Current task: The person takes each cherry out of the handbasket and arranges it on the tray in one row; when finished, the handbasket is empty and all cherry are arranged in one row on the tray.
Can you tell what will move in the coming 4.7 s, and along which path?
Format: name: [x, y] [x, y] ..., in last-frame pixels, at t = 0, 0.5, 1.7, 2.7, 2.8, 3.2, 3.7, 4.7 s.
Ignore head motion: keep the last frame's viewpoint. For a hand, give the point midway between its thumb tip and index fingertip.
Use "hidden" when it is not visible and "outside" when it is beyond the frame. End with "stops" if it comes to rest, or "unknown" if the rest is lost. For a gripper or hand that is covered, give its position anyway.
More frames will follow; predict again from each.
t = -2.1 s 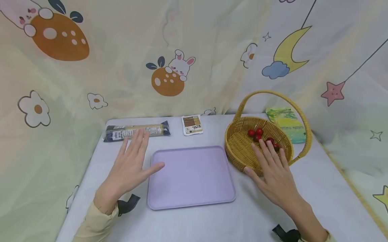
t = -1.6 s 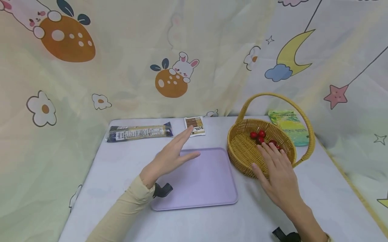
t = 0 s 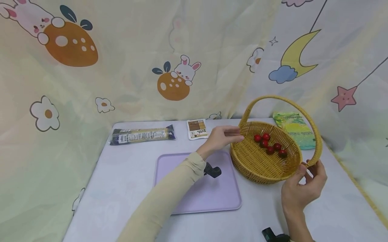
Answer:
red cherry: [257, 138] [257, 138] [257, 138] hidden hidden hidden hidden [242, 137]
left hand: [244, 134] [250, 131] [266, 129] [263, 134] [263, 135] [264, 138] [265, 137] [247, 136]

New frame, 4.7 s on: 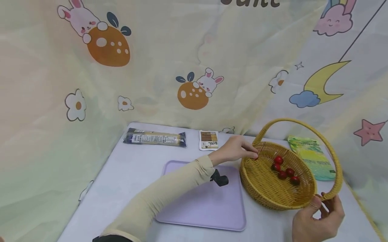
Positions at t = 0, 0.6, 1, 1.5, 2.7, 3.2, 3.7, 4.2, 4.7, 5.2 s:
red cherry: [255, 156] [215, 164] [188, 173] [171, 181] [166, 188] stops
left hand: [261, 156] [218, 163] [191, 173] [174, 181] [178, 174] [221, 157] [253, 157] [269, 157] [280, 157] [285, 158]

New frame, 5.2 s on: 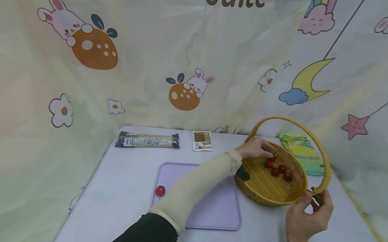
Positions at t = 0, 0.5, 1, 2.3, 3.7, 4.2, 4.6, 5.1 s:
red cherry: [269, 164] [269, 164] [272, 166] [268, 157] [184, 182] [174, 189] stops
left hand: [277, 155] [279, 160] [275, 166] [271, 159] [188, 185] [179, 194] [179, 195] [180, 188]

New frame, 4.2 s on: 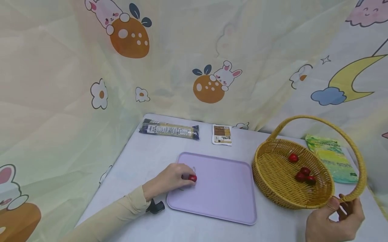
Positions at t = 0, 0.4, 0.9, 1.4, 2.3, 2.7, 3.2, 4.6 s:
red cherry: [293, 158] [293, 158] [293, 158] [293, 158] [293, 158] [293, 158] [293, 158] [300, 165]
left hand: [197, 183] [197, 184] [198, 177] [238, 169] [297, 159] [307, 157] [309, 155] [305, 169]

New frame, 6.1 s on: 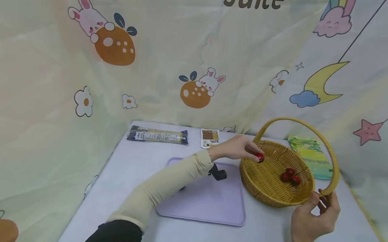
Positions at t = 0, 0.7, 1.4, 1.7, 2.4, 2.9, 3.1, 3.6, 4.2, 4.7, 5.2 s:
red cherry: [259, 158] [214, 172] [196, 183] stops
left hand: [264, 160] [218, 174] [198, 186] [197, 188] [197, 189] [208, 175] [220, 171] [247, 165] [276, 163] [290, 163] [296, 168]

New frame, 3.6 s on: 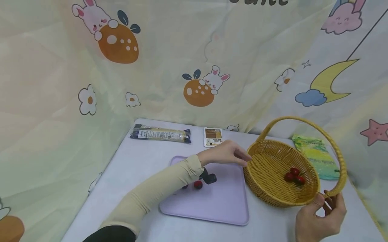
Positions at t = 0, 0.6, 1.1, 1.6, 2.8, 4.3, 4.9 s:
red cherry: [289, 177] [289, 177] [289, 177] [289, 177] [286, 178] [249, 161] [220, 176]
left hand: [251, 164] [281, 163] [295, 163] [300, 168] [292, 179] [253, 164] [226, 178]

